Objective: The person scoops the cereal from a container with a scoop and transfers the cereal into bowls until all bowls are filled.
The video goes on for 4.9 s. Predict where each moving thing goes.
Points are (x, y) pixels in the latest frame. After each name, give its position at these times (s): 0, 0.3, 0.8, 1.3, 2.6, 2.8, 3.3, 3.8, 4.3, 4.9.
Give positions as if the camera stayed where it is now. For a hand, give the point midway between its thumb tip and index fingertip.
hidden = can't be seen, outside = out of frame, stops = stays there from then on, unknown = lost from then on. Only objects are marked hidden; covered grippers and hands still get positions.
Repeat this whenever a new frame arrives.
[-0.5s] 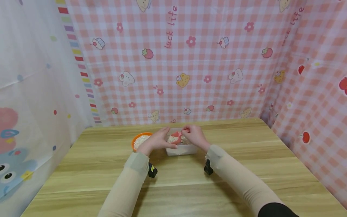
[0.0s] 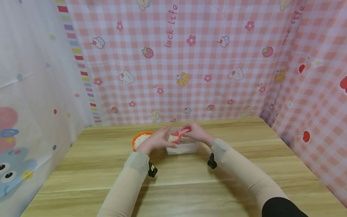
pink plastic scoop: (177, 136) (177, 136) (181, 133) (185, 129) (182, 123) (182, 123) (179, 123) (175, 124) (170, 124) (161, 124)
right hand: (180, 132) (180, 132) (186, 127) (191, 124) (189, 119) (188, 118) (185, 119) (181, 120) (176, 120) (168, 119)

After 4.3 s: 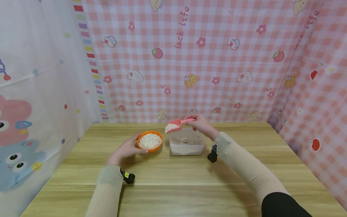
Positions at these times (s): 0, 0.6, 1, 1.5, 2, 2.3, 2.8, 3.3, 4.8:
pink plastic scoop: (176, 125) (167, 124) (161, 125) (154, 130) (148, 136) (148, 136) (152, 132) (158, 129) (193, 134)
right hand: (182, 121) (174, 120) (168, 121) (160, 125) (153, 131) (152, 131) (158, 126) (163, 124) (198, 129)

